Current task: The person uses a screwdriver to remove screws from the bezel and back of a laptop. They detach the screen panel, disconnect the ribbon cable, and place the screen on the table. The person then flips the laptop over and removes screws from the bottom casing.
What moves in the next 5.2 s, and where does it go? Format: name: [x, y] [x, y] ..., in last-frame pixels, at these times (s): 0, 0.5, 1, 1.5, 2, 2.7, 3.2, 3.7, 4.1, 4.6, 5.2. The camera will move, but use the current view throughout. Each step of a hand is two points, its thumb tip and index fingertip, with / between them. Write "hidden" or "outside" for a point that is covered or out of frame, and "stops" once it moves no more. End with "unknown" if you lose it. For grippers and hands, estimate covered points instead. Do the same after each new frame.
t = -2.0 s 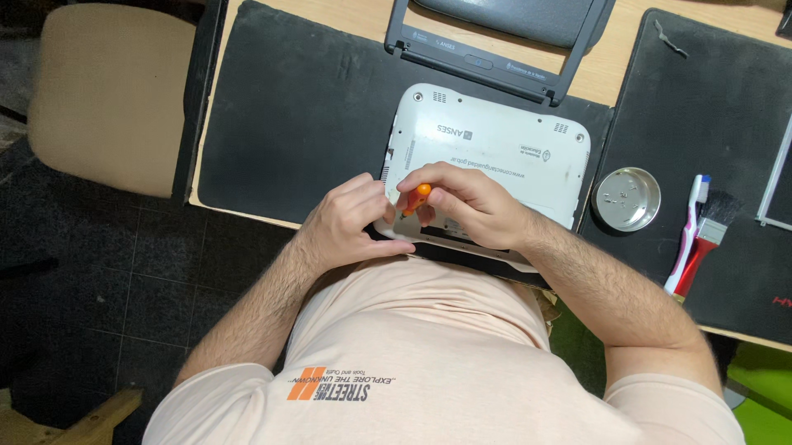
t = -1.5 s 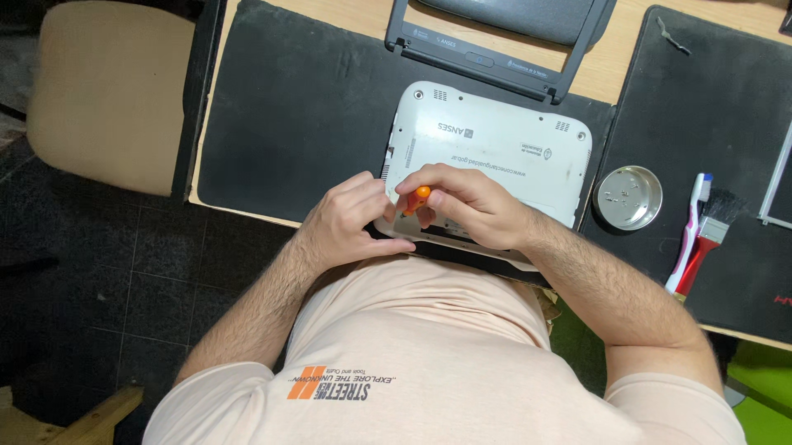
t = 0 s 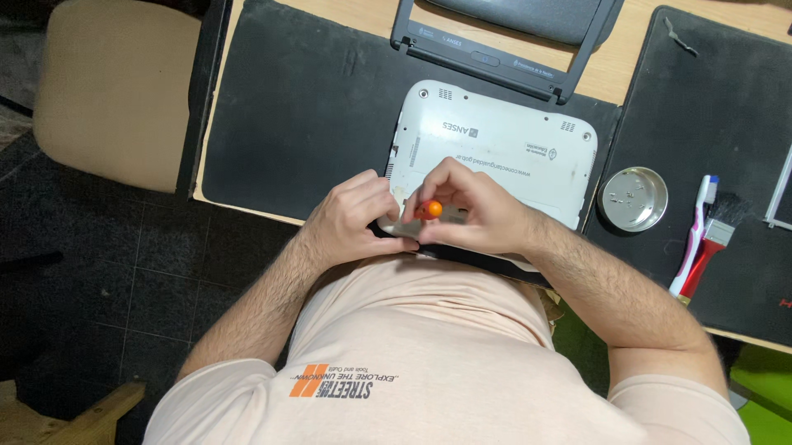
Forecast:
orange-red screwdriver: [428, 211] [430, 196] [433, 189] [435, 183] [436, 181] [638, 214] [715, 242] [680, 243] [586, 236] [548, 234] [575, 230]
right hand: [419, 232]/[413, 199] [418, 206]/[405, 193] [422, 198]/[413, 188] [423, 193]/[417, 183] [424, 188]/[419, 178] [608, 217]/[627, 201] [684, 221]/[696, 224] [641, 225]/[640, 223] [544, 238]/[557, 231] [509, 239]/[520, 232] [539, 224]/[541, 221]

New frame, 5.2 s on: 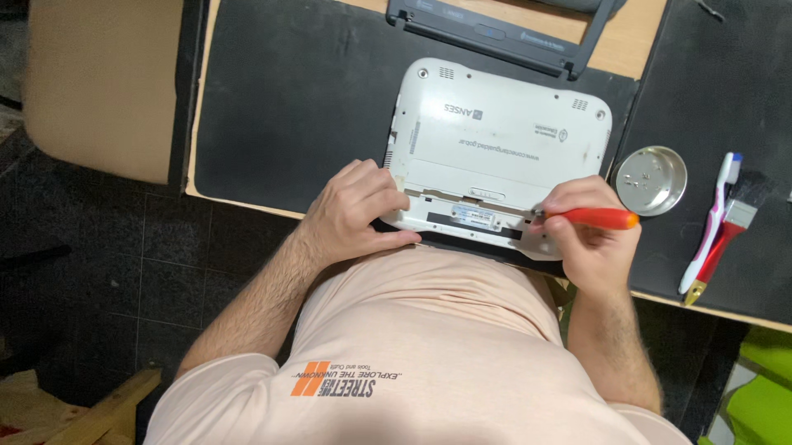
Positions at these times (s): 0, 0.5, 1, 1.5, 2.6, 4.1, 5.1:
orange-red screwdriver: [587, 218] [640, 226] [632, 238] [597, 225] [543, 246] [543, 258] [543, 258]
left hand: [425, 239]/[401, 210] [424, 229]/[409, 228] [438, 207]/[399, 127] [419, 200]/[402, 161] [415, 194]/[403, 173] [401, 191]/[406, 165] [405, 194]/[406, 151]
right hand: [547, 213]/[550, 208] [617, 214]/[602, 213] [608, 226]/[590, 221] [560, 223]/[626, 203] [524, 251]/[554, 245] [562, 274]/[562, 250] [567, 271]/[557, 243]

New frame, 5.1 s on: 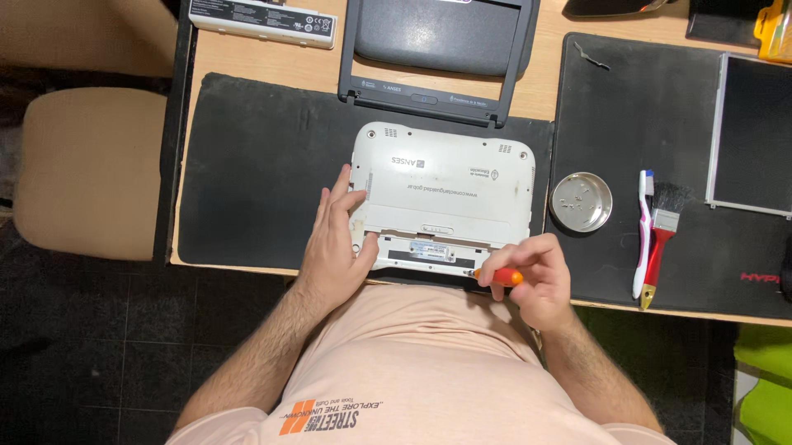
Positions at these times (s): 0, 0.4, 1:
left hand: [372, 236]/[368, 199] [398, 275]/[387, 222] [404, 271]/[385, 218]
right hand: [519, 284]/[508, 261] [508, 290]/[498, 268] [504, 273]/[485, 265]

